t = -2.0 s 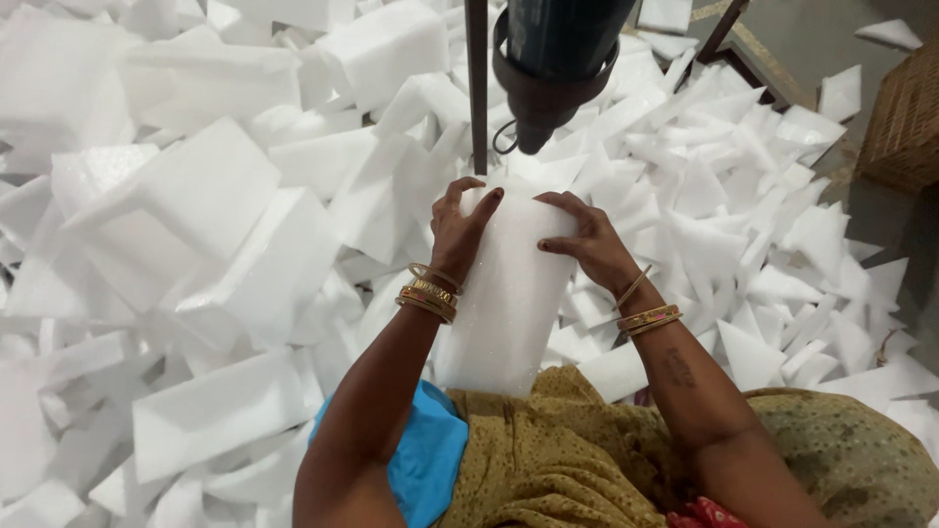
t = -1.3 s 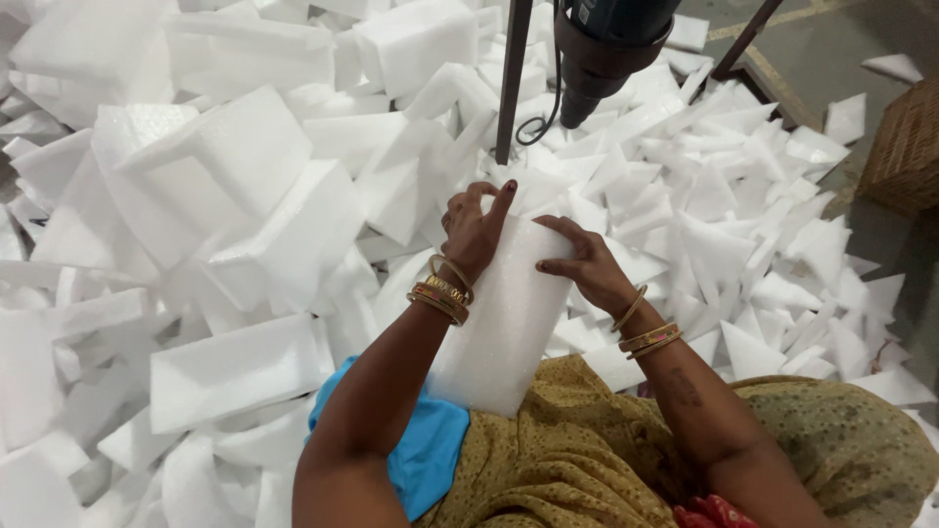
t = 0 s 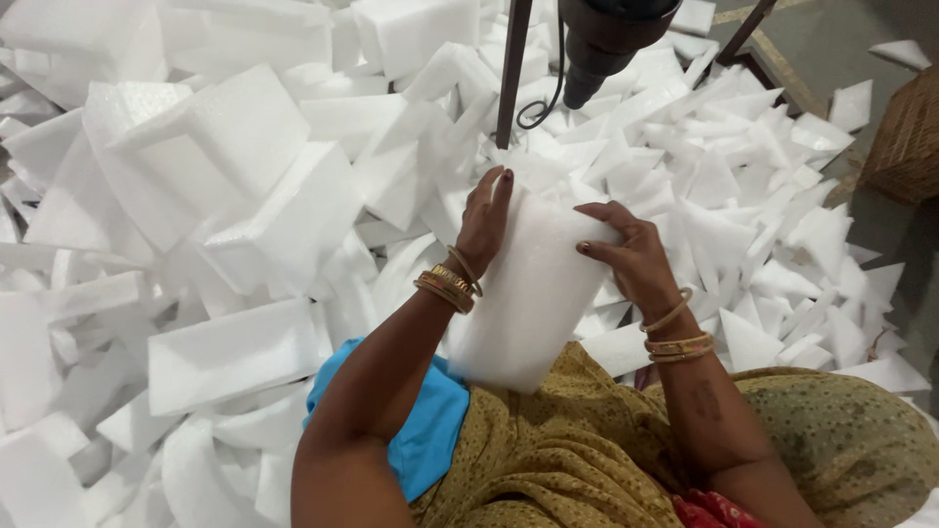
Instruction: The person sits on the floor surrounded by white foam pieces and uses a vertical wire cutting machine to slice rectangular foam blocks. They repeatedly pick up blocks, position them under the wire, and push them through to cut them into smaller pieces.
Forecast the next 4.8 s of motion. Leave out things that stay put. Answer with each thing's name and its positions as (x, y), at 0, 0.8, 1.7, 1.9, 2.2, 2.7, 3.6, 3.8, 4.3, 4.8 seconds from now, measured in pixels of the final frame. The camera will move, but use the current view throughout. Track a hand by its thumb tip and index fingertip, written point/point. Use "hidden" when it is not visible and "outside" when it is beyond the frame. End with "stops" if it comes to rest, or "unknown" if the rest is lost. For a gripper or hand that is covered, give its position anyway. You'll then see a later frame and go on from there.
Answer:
joined white foam block: (525, 286) (563, 260) (543, 260) (536, 277) (424, 137) hidden hidden hidden hidden hidden
curved white foam strip: hidden hidden hidden hidden (476, 297) (476, 297) (467, 295) (441, 297) (487, 274) (535, 190)
left hand: (505, 176)/(500, 169) (455, 202)/(465, 186) (453, 283)/(459, 236) (443, 295)/(442, 267) (358, 200)/(354, 187) (402, 198)/(394, 169) (400, 299)/(392, 293) (380, 313)/(375, 310) (464, 281)/(452, 267) (481, 228)/(481, 204)
right hand: (579, 249)/(576, 214) (668, 261)/(679, 190) (614, 238)/(605, 220) (605, 238)/(592, 232) (619, 223)/(603, 227) (552, 295)/(554, 290) (510, 317)/(510, 301) (469, 319)/(468, 302) (484, 358)/(481, 312) (543, 247)/(524, 236)

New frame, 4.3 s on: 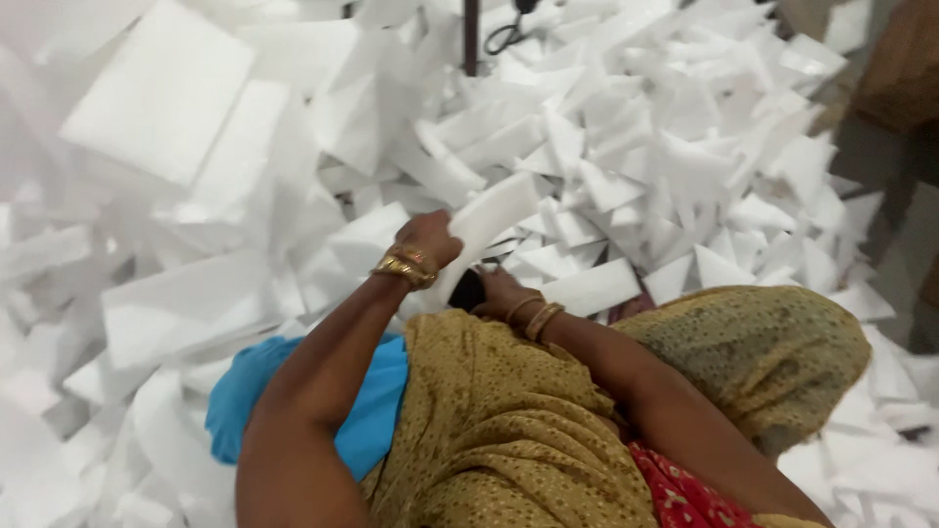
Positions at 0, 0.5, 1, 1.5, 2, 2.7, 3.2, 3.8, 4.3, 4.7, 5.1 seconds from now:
curved white foam strip: (477, 232) (531, 142) (522, 107) (469, 109) (475, 136) (510, 175) (550, 172) (559, 167) (558, 138) (432, 233) (407, 222)
flat white foam slab: hidden hidden (387, 232) (387, 232) (387, 232) (387, 232) (387, 232) (404, 208) (352, 238) (386, 218) (388, 171)
left hand: (454, 238)/(443, 223) (474, 182)/(476, 156) (483, 179)/(472, 150) (398, 196)/(388, 152) (237, 289)/(201, 293) (371, 328)/(369, 311) (379, 269)/(354, 273) (366, 218)/(358, 224) (337, 236)/(314, 217) (390, 216)/(360, 173) (374, 364)/(329, 345)
right hand: (475, 317)/(474, 271) (539, 205)/(521, 193) (512, 220)/(507, 210) (519, 191)/(515, 201) (542, 176)/(536, 173) (577, 165)/(580, 173) (613, 164)/(611, 161) (624, 169)/(625, 166) (620, 151)/(627, 129) (481, 204)/(461, 184) (461, 195)/(448, 170)

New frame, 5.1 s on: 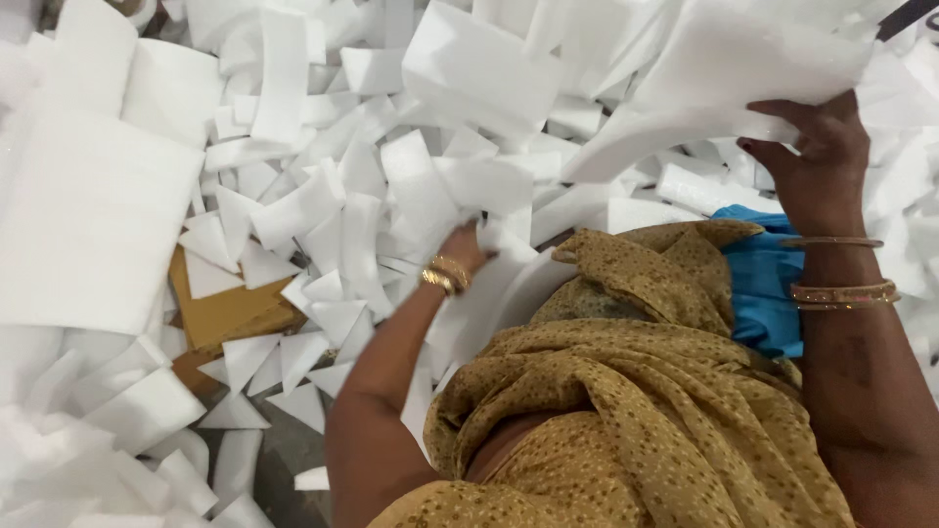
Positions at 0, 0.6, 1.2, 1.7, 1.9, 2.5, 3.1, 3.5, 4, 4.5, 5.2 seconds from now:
curved white foam strip: (682, 132) outside (936, 314) outside (894, 318) (750, 209) (761, 230) (758, 239) (924, 267) (867, 271) (784, 277)
flat white foam slab: (763, 51) outside outside outside outside (851, 258) (809, 273) (780, 267) (796, 148) (795, 260) (770, 231)
rectangular white foam piece: (484, 188) outside outside outside outside outside outside outside outside outside hidden
left hand: (503, 255)/(477, 216) (692, 110)/(681, 46) (807, 232)/(824, 186) (794, 237)/(808, 197) (846, 262)/(833, 231) (807, 188)/(781, 167) (810, 191)/(798, 184) (793, 211)/(782, 162) (769, 86)/(792, 30) (835, 169)/(844, 136) (895, 164)/(912, 118)
right hand: (738, 143)/(753, 109) outside outside outside outside (897, 217)/(895, 210) (854, 205)/(851, 196) (814, 208)/(845, 196) outside (895, 234)/(879, 208) (864, 229)/(862, 198)

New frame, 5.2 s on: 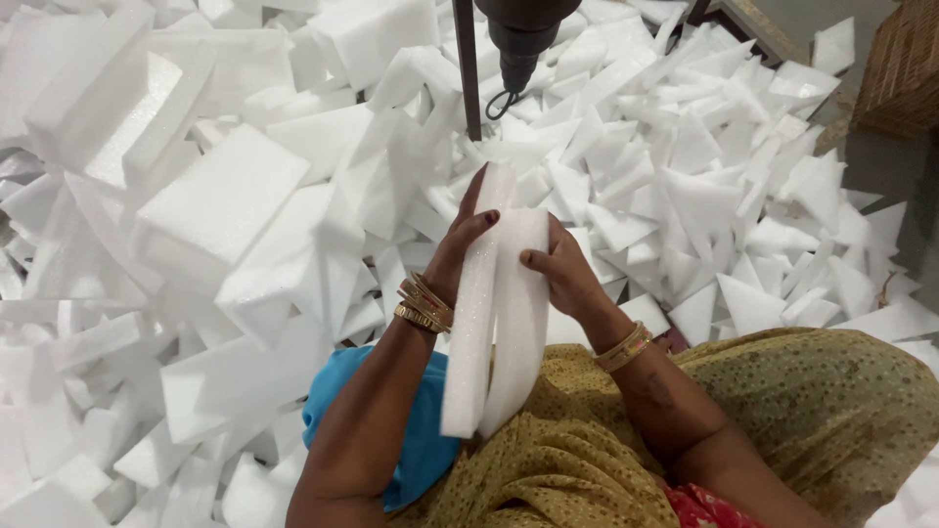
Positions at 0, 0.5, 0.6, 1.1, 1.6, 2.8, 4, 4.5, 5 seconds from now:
curved white foam strip: (521, 308) (545, 292) (545, 293) (546, 291) (550, 285) (569, 208) (549, 289) (529, 221) (580, 250)
flat white foam slab: (474, 301) (495, 297) (497, 296) (497, 293) (506, 288) (532, 215) (549, 289) (526, 210) (577, 245)
left hand: (490, 214)/(485, 167) (508, 229)/(494, 164) (511, 230)/(492, 165) (509, 229)/(491, 170) (517, 229)/(495, 169) (484, 116)/(510, 104) (500, 254)/(487, 227) (449, 231)/(451, 244) (525, 312)/(528, 292)
right hand: (523, 251)/(516, 219) (557, 213)/(558, 180) (555, 214)/(560, 184) (558, 212)/(559, 183) (560, 210)/(560, 183) (547, 111)/(537, 108) (524, 244)/(517, 206) (652, 196)/(619, 187) (679, 205)/(648, 180)

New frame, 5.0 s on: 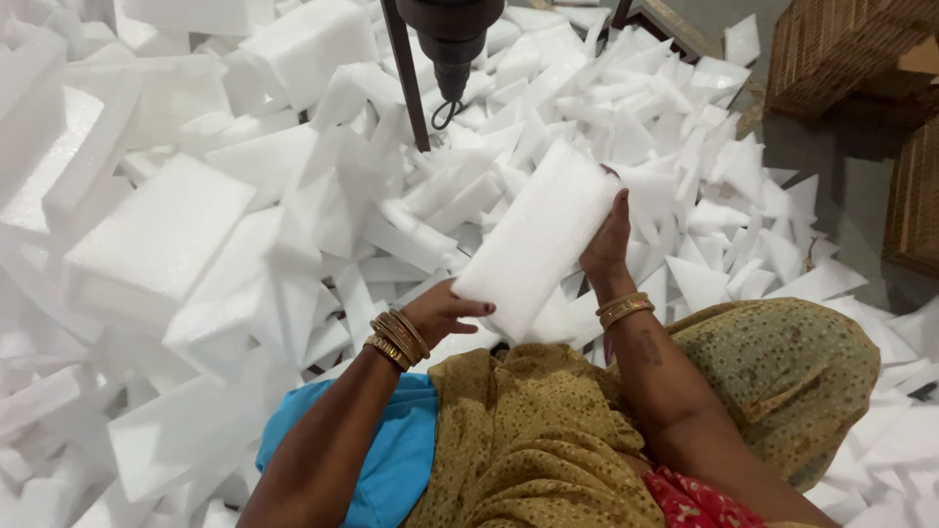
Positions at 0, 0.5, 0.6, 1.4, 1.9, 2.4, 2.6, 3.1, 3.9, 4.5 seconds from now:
curved white foam strip: (538, 242) (518, 314) (507, 309) (509, 292) (536, 284) (529, 259) (516, 225) (503, 196) (519, 270) (450, 263)
flat white foam slab: (536, 238) (515, 314) (504, 309) (505, 292) (500, 289) (488, 270) (476, 238) (457, 204) (487, 282) (444, 259)
left hand: (492, 308)/(493, 289) (497, 281)/(488, 251) (491, 267)/(477, 235) (490, 273)/(454, 220) (497, 270)/(433, 199) (475, 249)/(424, 180) (457, 213)/(411, 155) (436, 177)/(368, 127) (473, 258)/(408, 191) (451, 254)/(445, 178)
right hand: (626, 190)/(596, 169) (540, 213)/(519, 200) (531, 224)/(508, 209) (520, 211)/(493, 192) (518, 196)/(493, 184) (506, 163)/(474, 163) (486, 128)/(456, 140) (472, 113)/(456, 116) (490, 180)/(468, 170) (484, 208)/(476, 199)

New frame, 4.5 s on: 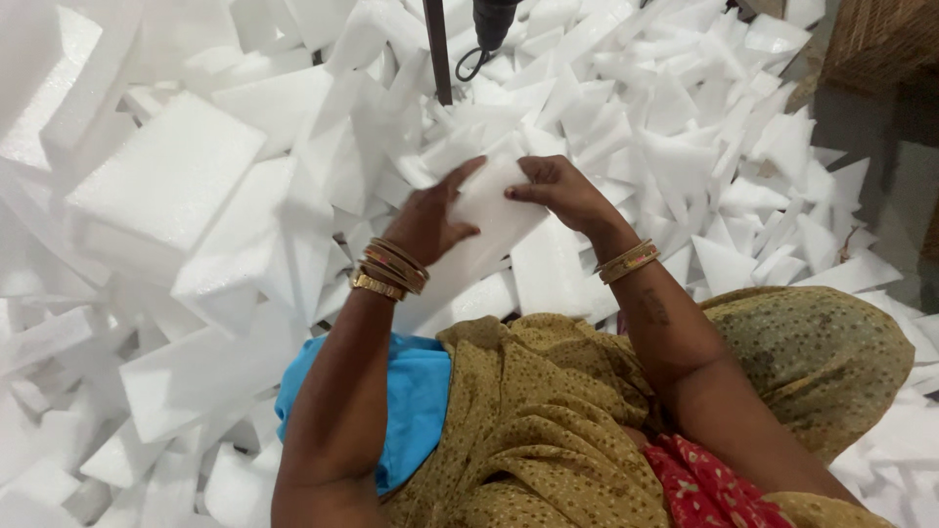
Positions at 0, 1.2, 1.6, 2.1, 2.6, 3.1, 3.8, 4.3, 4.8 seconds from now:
curved white foam strip: (472, 242) (441, 249) (456, 286) (495, 307) (490, 323) (499, 322) stops
flat white foam slab: (467, 238) (441, 249) (456, 286) (491, 308) (485, 324) (495, 322) stops
rectangular white foam piece: (552, 271) (541, 251) (524, 220) (521, 272) (530, 293) (539, 289) (542, 292) stops
left hand: (474, 233)/(473, 153) (400, 194)/(387, 186) (391, 192)/(386, 193) (438, 213)/(430, 210) (456, 227)/(450, 224) (467, 227)/(460, 224) (454, 229)/(457, 231) (453, 234)/(451, 231) (457, 223)/(458, 218)
right hand: (512, 186)/(503, 176) (557, 227)/(564, 224) (556, 182)/(544, 170) (512, 249)/(521, 214) (526, 238)/(532, 217) (527, 234)/(509, 194) (524, 240)/(510, 203) (518, 245)/(508, 217) (526, 237)/(509, 212)

